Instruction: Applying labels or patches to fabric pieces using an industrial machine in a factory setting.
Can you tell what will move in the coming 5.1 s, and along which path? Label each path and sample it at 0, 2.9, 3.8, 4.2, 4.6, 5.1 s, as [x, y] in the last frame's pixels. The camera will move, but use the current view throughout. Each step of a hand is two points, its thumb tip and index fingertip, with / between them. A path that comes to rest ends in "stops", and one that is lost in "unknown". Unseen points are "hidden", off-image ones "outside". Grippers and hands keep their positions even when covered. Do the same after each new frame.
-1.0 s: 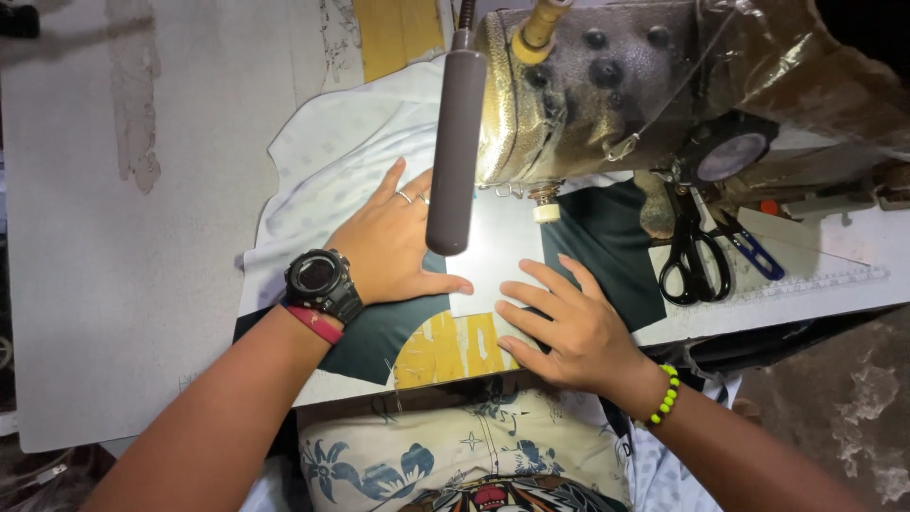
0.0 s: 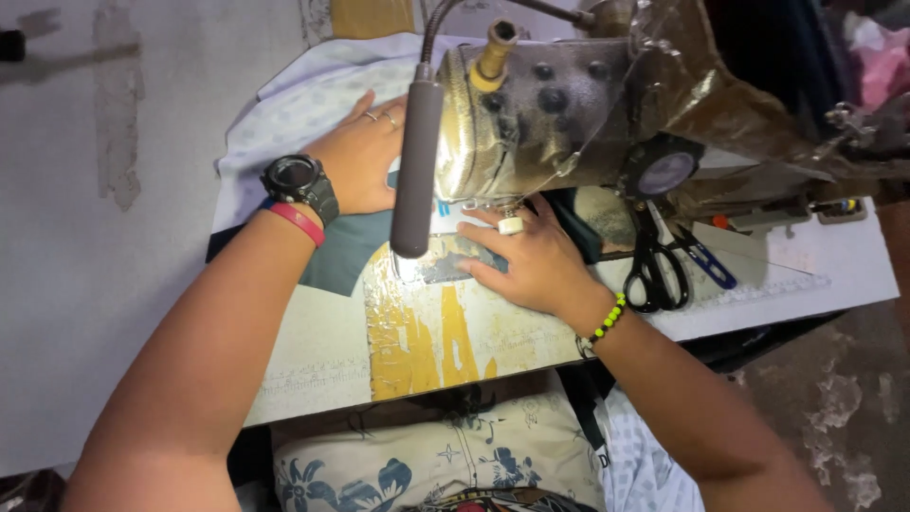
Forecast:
white and dark green shirt panel with white strip: [377, 156] [251, 164] [443, 369] [462, 364] [467, 374] [457, 357]
left hand: [426, 206]/[433, 119] [233, 161]/[149, 163] [408, 319]/[390, 294] [451, 314]/[455, 266] [453, 315]/[442, 293] [418, 290]/[410, 232]
right hand: [468, 268]/[464, 233] [677, 389]/[637, 379] [621, 309]/[613, 303] [624, 249]/[613, 238] [522, 320]/[522, 291] [488, 328]/[491, 302]

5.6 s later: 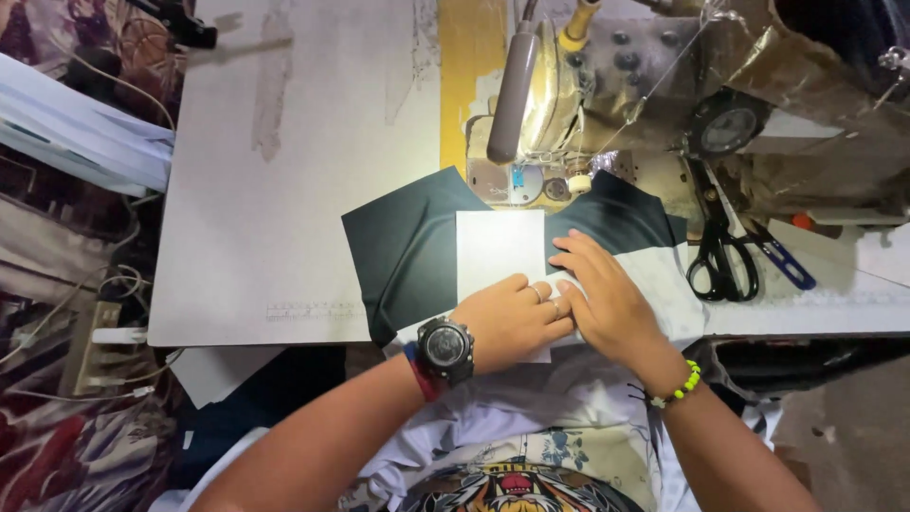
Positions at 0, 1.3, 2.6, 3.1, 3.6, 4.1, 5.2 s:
white and dark green shirt panel with white strip: [519, 313] [509, 306] [510, 278] [511, 281] [518, 285] [523, 289] [514, 281]
left hand: [545, 331]/[566, 318] [516, 314]/[513, 231] [522, 260]/[508, 185] [522, 258]/[516, 170] [523, 254]/[512, 183] [519, 318]/[522, 268] [515, 277]/[511, 223]
right hand: [561, 281]/[553, 261] [514, 304]/[516, 251] [512, 271]/[517, 219] [769, 232]/[820, 204] [663, 334]/[673, 354] [665, 358]/[669, 349] [539, 322]/[521, 297]

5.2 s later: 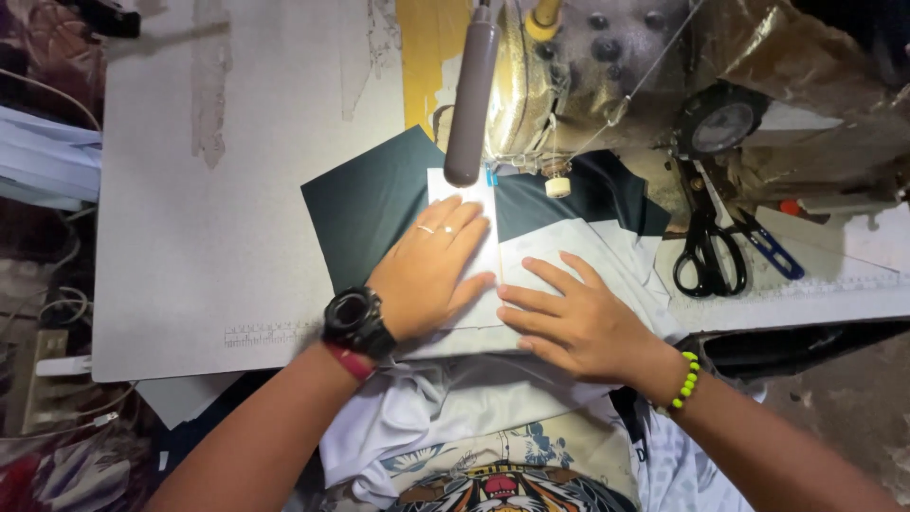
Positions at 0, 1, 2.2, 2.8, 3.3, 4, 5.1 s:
white and dark green shirt panel with white strip: [491, 292] [485, 281] [479, 241] stops
left hand: [492, 287]/[485, 227] [490, 281]/[489, 242] [484, 205]/[489, 163] [467, 242]/[485, 225] [475, 238]/[487, 227] [481, 232]/[481, 225] [481, 240]/[491, 227]
right hand: [518, 336]/[499, 310] [509, 351]/[501, 312] [502, 280]/[496, 243] [503, 279]/[506, 238] [503, 276]/[495, 232] [504, 280]/[510, 233] [501, 276]/[497, 222]

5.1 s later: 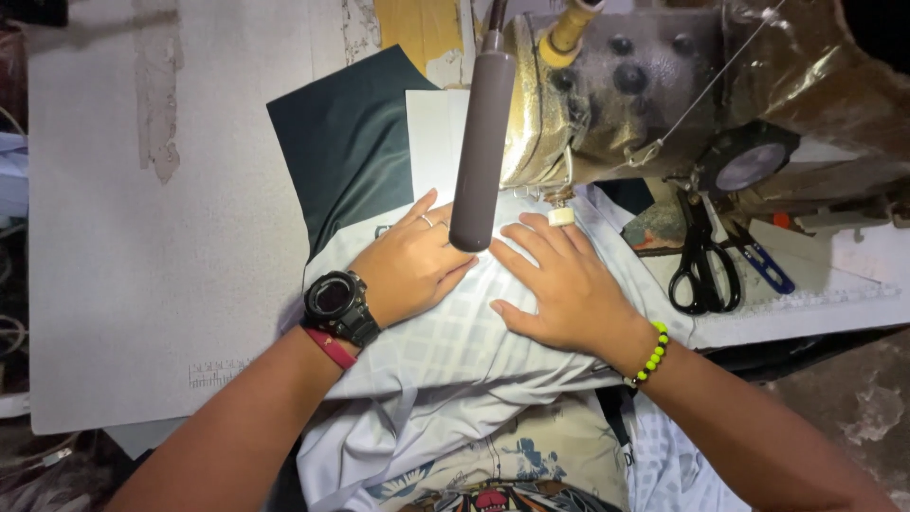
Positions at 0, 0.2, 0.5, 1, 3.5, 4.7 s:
white and dark green shirt panel with white strip: [469, 263] [470, 263] [468, 260] [468, 260] [472, 309] [478, 318]
blue thread snips: [759, 260] [759, 260] [759, 260] [759, 260] [759, 260] [503, 364]
left hand: [472, 264]/[482, 249] [472, 258]/[481, 240] [465, 244]/[476, 226] [456, 219]/[470, 196] [492, 402]/[472, 309] [472, 307]/[475, 320]
right hand: [494, 304]/[490, 246] [494, 299]/[488, 241] [494, 288]/[486, 229] [494, 273]/[487, 212] [848, 271]/[837, 268] [502, 377]/[510, 364]

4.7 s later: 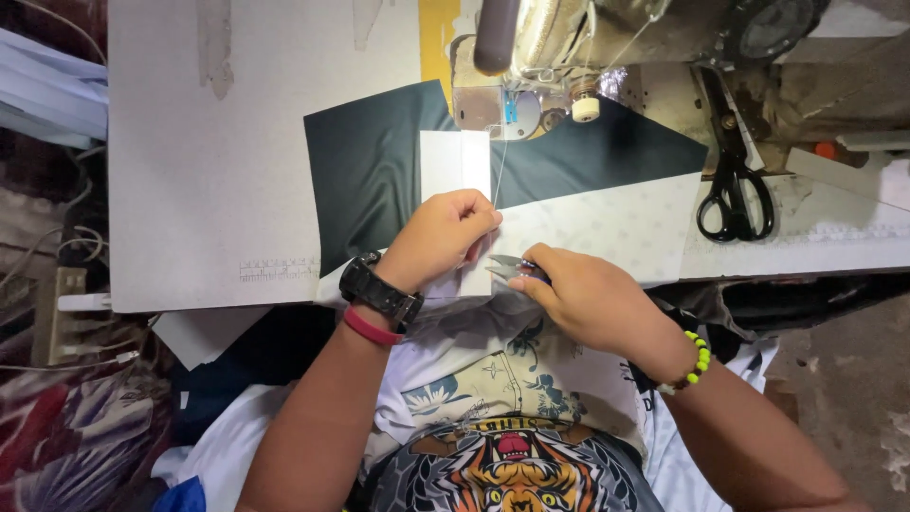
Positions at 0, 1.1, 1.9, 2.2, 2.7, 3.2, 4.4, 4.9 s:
white and dark green shirt panel with white strip: [498, 228] [480, 372] [484, 377] [538, 305] [574, 273] [615, 324] [348, 144] [331, 166]
blue thread snips: [520, 269] [584, 300] [630, 302] [662, 272] [686, 221] hidden [498, 222] [621, 265]
left hand: [493, 216]/[495, 230] [519, 421]/[520, 437] [525, 416]/[526, 421] [571, 261]/[577, 206] [529, 314]/[523, 234] [536, 423]/[554, 342] [385, 175]/[342, 123] [379, 252]/[370, 253]
right hand: [519, 280]/[527, 276] [575, 314]/[569, 320] [603, 308]/[611, 324] [578, 304]/[596, 297] [611, 259]/[626, 218] [634, 285]/[645, 222] [463, 231]/[484, 232] [571, 274]/[600, 283]

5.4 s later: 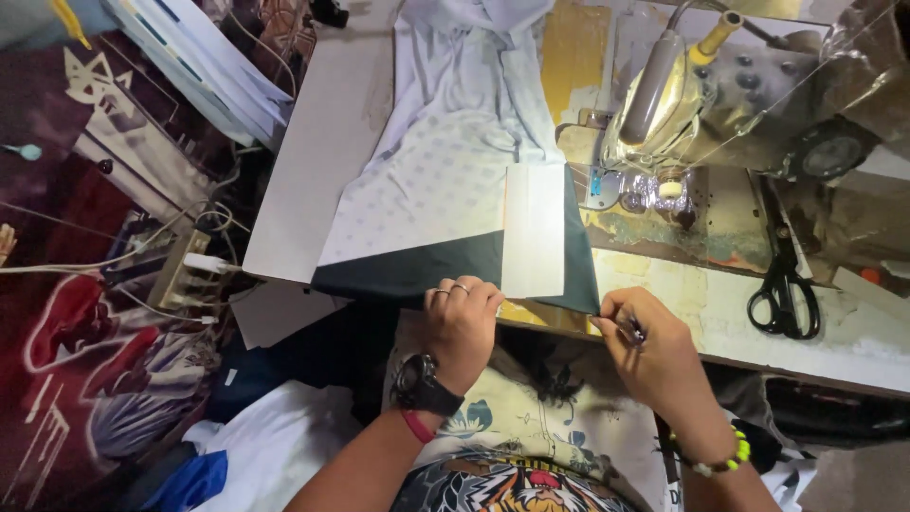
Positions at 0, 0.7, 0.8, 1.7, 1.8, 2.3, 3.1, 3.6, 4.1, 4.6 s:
white and dark green shirt panel with white strip: [462, 185] [467, 181] [464, 183] [457, 189] [460, 188] [462, 207] [436, 192] [406, 193] [444, 184] [439, 199]
blue thread snips: [634, 327] [553, 313] [551, 309] [506, 325] [508, 328] [519, 358] [661, 257] stops
left hand: [506, 295]/[493, 296] [509, 297]/[501, 289] [506, 305]/[497, 294] [486, 311]/[480, 300] [484, 314]/[483, 309] [482, 346]/[479, 347] [400, 262]/[370, 221] [444, 157]/[445, 140] [482, 115]/[480, 70] [418, 180]/[416, 184]
right hand: [595, 320]/[605, 329] [528, 305]/[557, 317] [527, 306]/[558, 317] [509, 321]/[507, 347] [511, 328]/[511, 353] [517, 356]/[524, 384] [641, 277]/[658, 261] [524, 217]/[507, 256] [602, 283]/[586, 272] [531, 301]/[522, 288]

